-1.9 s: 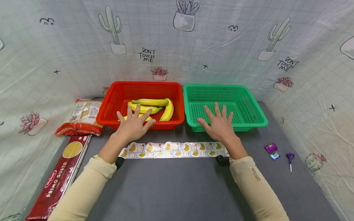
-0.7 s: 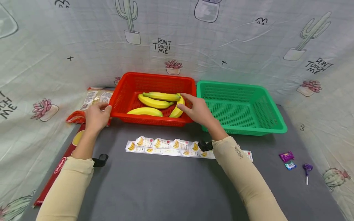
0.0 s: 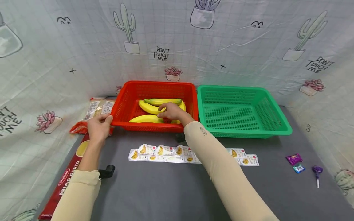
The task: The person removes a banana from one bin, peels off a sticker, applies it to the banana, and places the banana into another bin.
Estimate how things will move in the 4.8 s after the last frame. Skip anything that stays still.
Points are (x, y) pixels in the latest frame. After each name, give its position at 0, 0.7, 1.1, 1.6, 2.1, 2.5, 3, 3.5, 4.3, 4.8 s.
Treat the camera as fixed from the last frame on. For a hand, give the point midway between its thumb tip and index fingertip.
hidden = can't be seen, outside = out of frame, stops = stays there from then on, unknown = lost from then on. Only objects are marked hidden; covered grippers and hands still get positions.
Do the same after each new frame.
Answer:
yellow banana: (147, 118) (146, 119) (147, 116) (155, 104) (167, 124) (178, 156) (184, 170) stops
left hand: (109, 115) (108, 115) (109, 115) (108, 116) (109, 115) (109, 115) (109, 116) (111, 127) (143, 149) (141, 145)
right hand: (156, 114) (155, 119) (156, 115) (166, 105) (180, 125) (189, 156) (193, 171) (193, 171) (194, 172) (195, 165)

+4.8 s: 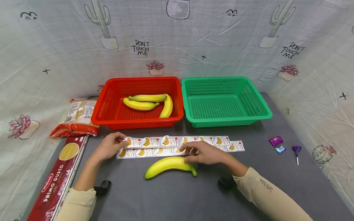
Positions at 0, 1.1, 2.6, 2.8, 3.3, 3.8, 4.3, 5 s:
white banana label sticker: (133, 142) (137, 134) (141, 140) (143, 140) (154, 139) (154, 137) (160, 144) (172, 164)
long white strip of banana stickers: (176, 141) (184, 138) (178, 141) stops
left hand: (126, 142) (130, 134) (126, 140) (126, 140) (146, 137) (146, 137) (152, 144) (165, 166)
right hand: (180, 156) (136, 132) (140, 139) (143, 139) (152, 137) (158, 141) (168, 149) (180, 169)

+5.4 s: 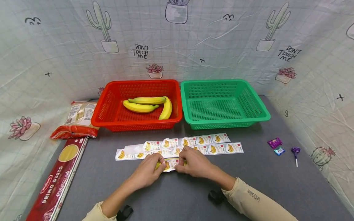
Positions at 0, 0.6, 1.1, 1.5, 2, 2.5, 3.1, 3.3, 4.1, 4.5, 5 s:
yellow banana: (169, 165) (169, 164) (170, 163) (169, 163) (171, 163) (171, 163) (171, 161) (177, 147) (213, 96) (217, 102) (219, 111)
white banana label sticker: (171, 165) (171, 164) (171, 163) (170, 163) (171, 162) (171, 162) (171, 160) (176, 147) (213, 95) (216, 101) (218, 111)
left hand: (163, 166) (165, 168) (165, 165) (164, 165) (164, 163) (164, 163) (165, 160) (169, 149) (207, 98) (212, 106) (211, 114)
right hand: (178, 169) (178, 168) (175, 164) (174, 163) (212, 113) (266, 101) (266, 106) stops

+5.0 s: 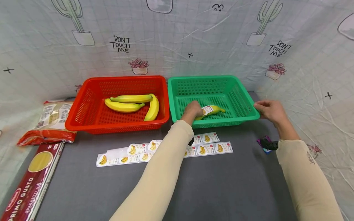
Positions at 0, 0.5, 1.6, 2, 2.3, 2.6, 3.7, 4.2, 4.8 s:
yellow banana: (208, 110) (208, 113) (200, 118) stops
yellow banana: (132, 99) (132, 99) (132, 99) (132, 99) (132, 99) (132, 99) (130, 99) (130, 98) (138, 88)
left hand: (200, 113) (200, 114) (61, 115) (67, 116) (65, 117) stops
right hand: (254, 105) (254, 104) (253, 105) (253, 105) (253, 105) (240, 87) (138, 98) (138, 97) (147, 89)

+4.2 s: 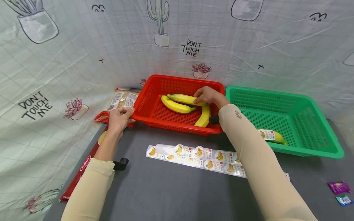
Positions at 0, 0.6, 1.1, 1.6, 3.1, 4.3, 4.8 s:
yellow banana: (187, 99) (202, 91) (222, 134) (214, 176) (213, 176) stops
long white strip of banana stickers: (209, 153) (209, 153) (209, 153) (209, 153) (209, 153) (215, 151) (216, 152)
left hand: (132, 109) (133, 109) (133, 109) (132, 109) (175, 144) (176, 144) (179, 144)
right hand: (194, 99) (209, 93) (232, 139) (223, 179) (221, 182) (221, 184) (214, 153)

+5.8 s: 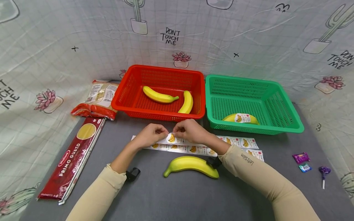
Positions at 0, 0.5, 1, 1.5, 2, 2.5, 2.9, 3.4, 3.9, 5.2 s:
white banana label sticker: (176, 139) (176, 139) (178, 138) (179, 138) (181, 139) (181, 137) (187, 140) (194, 161) stops
left hand: (166, 135) (165, 136) (161, 136) (162, 132) (175, 136) (175, 134) (180, 138) (186, 158) stops
right hand: (172, 136) (173, 137) (174, 135) (176, 135) (179, 136) (187, 139) (193, 145) (201, 166) (201, 166) (199, 162)

